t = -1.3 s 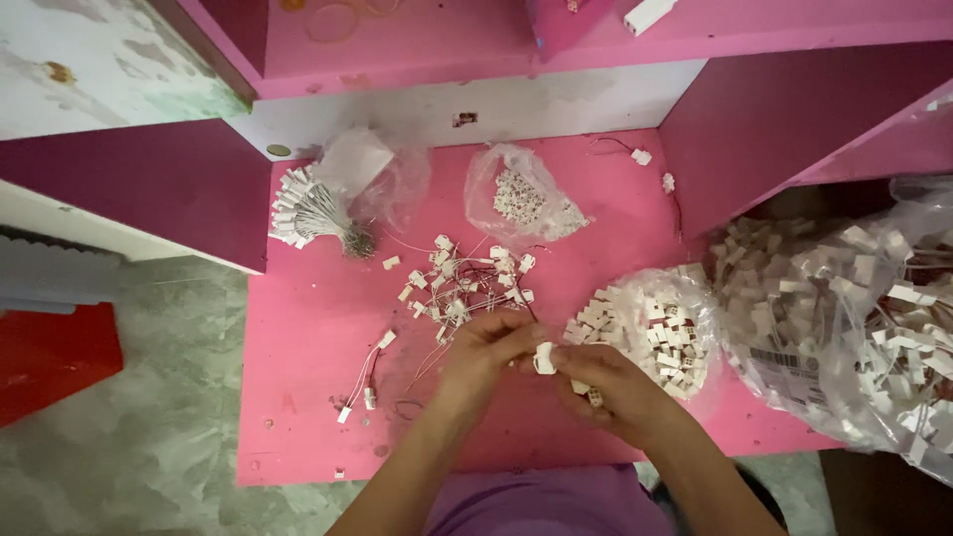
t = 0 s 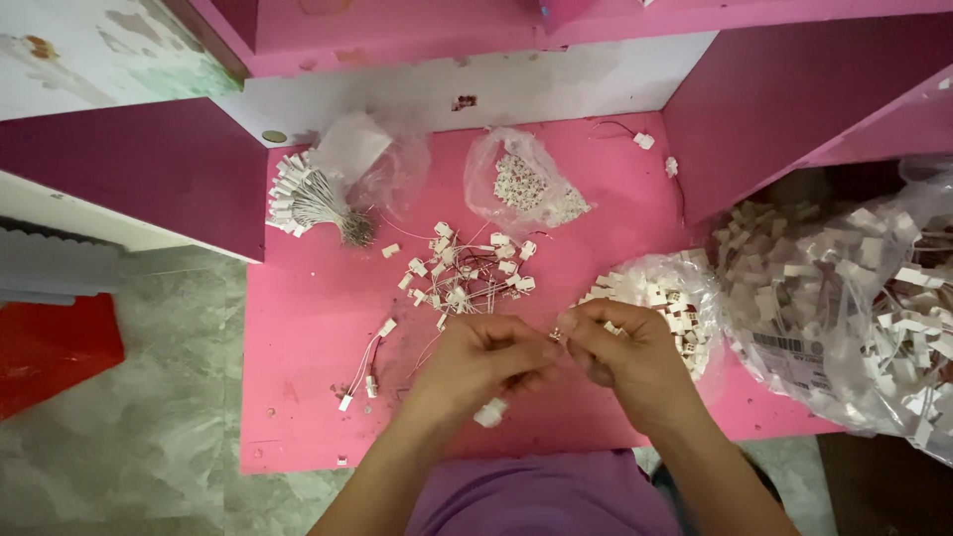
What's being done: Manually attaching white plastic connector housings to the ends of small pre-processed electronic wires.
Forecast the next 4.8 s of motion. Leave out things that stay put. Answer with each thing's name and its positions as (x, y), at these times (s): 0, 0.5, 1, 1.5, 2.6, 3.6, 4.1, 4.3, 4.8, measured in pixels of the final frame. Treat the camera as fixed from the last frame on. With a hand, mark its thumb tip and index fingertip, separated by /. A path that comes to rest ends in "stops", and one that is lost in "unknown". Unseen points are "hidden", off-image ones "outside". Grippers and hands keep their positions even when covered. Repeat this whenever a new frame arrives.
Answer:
red wire lead with white plug: (494, 406) (482, 415) (487, 420) (493, 421) (562, 316) (546, 329) (534, 334) (530, 341) (525, 351)
white plastic connector housing: hidden hidden (618, 338) (617, 340) hidden (603, 368) hidden hidden hidden
left hand: (544, 349)/(555, 356) (532, 363)/(524, 373) (534, 362)/(528, 369) (541, 365)/(528, 372) (494, 302)/(500, 302) (555, 340)/(554, 325) (548, 336)/(558, 312) (550, 340)/(560, 316) (544, 354)/(549, 332)
right hand: (572, 322)/(567, 337) (591, 331)/(570, 331) (588, 344)/(567, 327) (584, 344)/(567, 330) (633, 325)/(622, 309) (571, 330)/(566, 330) (583, 316)/(580, 317) (584, 319)/(585, 324) (574, 335)/(573, 339)

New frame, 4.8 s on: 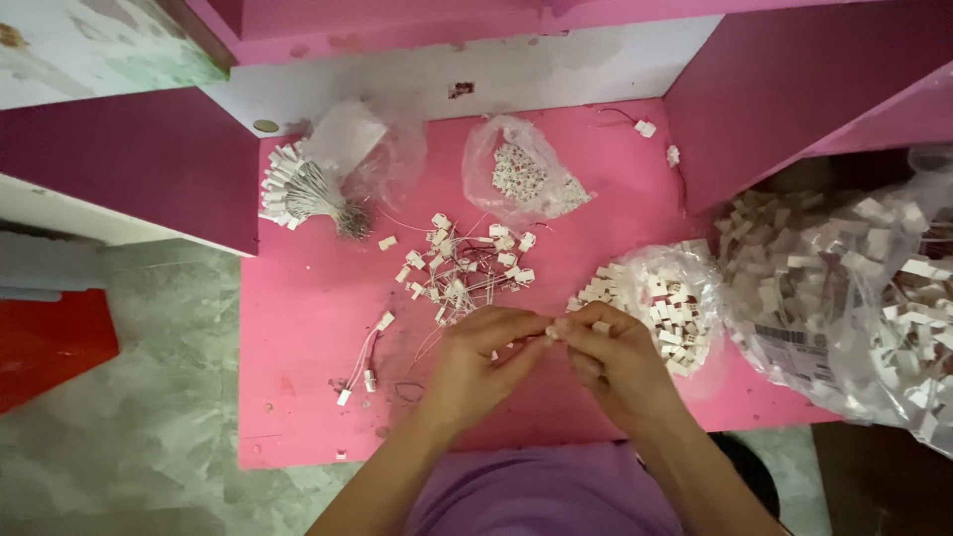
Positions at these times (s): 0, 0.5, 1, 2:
red wire lead with white plug: (521, 341) (556, 356) (530, 394) (527, 392)
white plastic connector housing: (554, 331) (589, 331) (548, 365) (535, 363)
white plastic connector housing: hidden (607, 343) (567, 343) (554, 337)
white wire lead with plug: hidden (482, 311) (482, 311) (497, 300)
left hand: (540, 344)/(545, 321) (435, 336)/(428, 336) (453, 345)/(451, 346) (510, 329)/(522, 322)
right hand: (570, 324)/(569, 328) (596, 316)/(588, 320) (538, 338)/(534, 342) (526, 346)/(523, 347)

